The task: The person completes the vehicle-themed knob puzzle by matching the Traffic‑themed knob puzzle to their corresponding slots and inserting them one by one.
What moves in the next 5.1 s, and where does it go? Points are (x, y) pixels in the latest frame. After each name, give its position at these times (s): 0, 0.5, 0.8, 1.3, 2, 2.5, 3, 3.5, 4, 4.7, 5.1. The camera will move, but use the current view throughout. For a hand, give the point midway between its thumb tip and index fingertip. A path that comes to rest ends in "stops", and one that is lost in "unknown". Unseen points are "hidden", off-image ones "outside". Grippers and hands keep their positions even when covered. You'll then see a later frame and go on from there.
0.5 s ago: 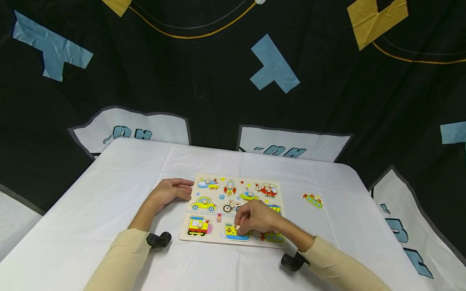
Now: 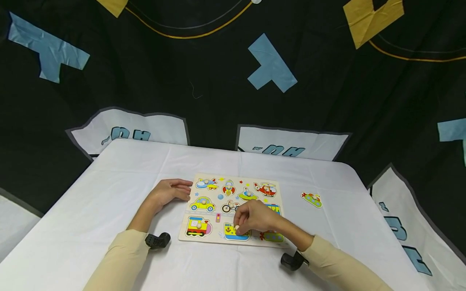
green submarine puzzle piece: (312, 200) (312, 200) (312, 200) (312, 200) (312, 200) (313, 200) (313, 199) (312, 200) (303, 200) (279, 218) (273, 231)
right hand: (231, 230) (241, 219) (254, 205) (276, 190) (302, 189) (306, 195) (306, 196) (306, 197) (298, 197) (274, 215) (268, 227)

